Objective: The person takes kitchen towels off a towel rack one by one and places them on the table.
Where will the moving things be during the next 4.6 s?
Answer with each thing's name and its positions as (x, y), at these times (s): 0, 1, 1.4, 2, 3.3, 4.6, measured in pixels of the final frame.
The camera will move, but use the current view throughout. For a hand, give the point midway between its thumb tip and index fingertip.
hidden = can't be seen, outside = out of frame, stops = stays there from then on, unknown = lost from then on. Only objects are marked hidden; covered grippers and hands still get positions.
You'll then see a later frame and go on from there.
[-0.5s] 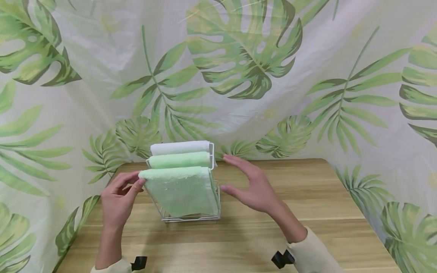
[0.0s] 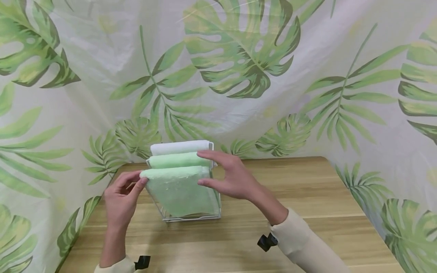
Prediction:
green towel: (183, 191) (183, 192) (183, 192) (184, 190) (196, 157) (254, 161)
right hand: (191, 169) (173, 174) (174, 173) (176, 166) (192, 126) (251, 132)

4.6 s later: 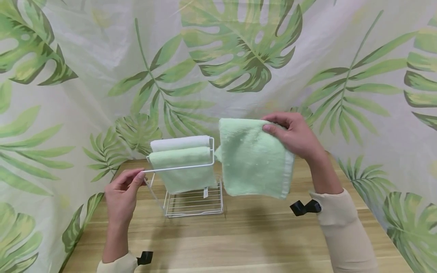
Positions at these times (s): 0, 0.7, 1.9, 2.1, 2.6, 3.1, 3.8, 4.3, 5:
green towel: (255, 157) (263, 185) (247, 204) (248, 203) (248, 203) (247, 200) (244, 202) (240, 202) (240, 202)
right hand: (252, 127) (252, 157) (239, 179) (239, 176) (238, 175) (239, 176) (238, 176) (229, 159) (205, 144)

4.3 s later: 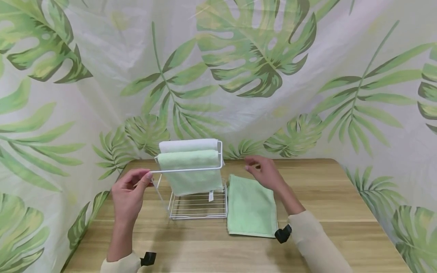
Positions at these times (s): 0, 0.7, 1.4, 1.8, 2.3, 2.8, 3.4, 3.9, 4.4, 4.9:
pale green towel with white tag: (191, 171) (191, 171) (191, 171) (191, 171) (192, 173) (192, 173) (191, 171) (190, 162) (191, 153) (196, 141)
right hand: (236, 163) (213, 146) (188, 153) (182, 154) (182, 158) (183, 158) (183, 152) (183, 139) (188, 131) (197, 115)

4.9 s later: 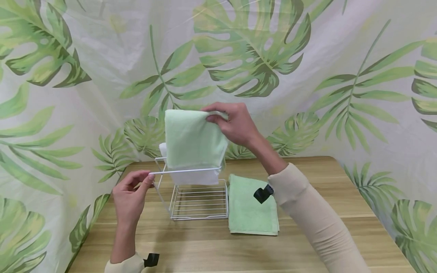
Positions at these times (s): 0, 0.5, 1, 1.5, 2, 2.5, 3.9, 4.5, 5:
pale green towel with white tag: (195, 141) (197, 131) (210, 125) (238, 124) (266, 128) (288, 150) (299, 197) (310, 211) (304, 213)
right hand: (196, 116) (198, 106) (210, 98) (238, 96) (266, 101) (284, 122) (293, 175) (301, 189) (294, 191)

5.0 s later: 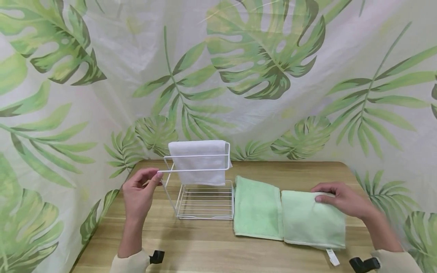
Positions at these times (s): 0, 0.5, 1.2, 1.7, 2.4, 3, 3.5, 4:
pale green towel with white tag: (313, 218) (306, 213) (303, 209) (303, 209) (310, 203) stops
right hand: (302, 195) (296, 187) (289, 187) (288, 188) (267, 161) (233, 143) (206, 139) (192, 138)

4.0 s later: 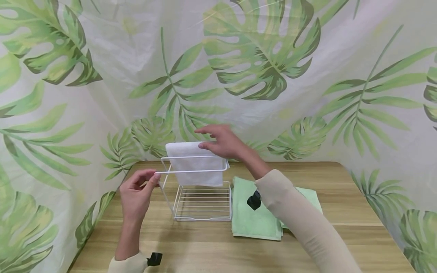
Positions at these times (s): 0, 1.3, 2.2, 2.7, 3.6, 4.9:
white towel: (196, 163) (197, 165) (197, 161) (194, 154) (190, 134) (247, 125)
right hand: (190, 139) (189, 147) (189, 142) (189, 132) (187, 108) (245, 97)

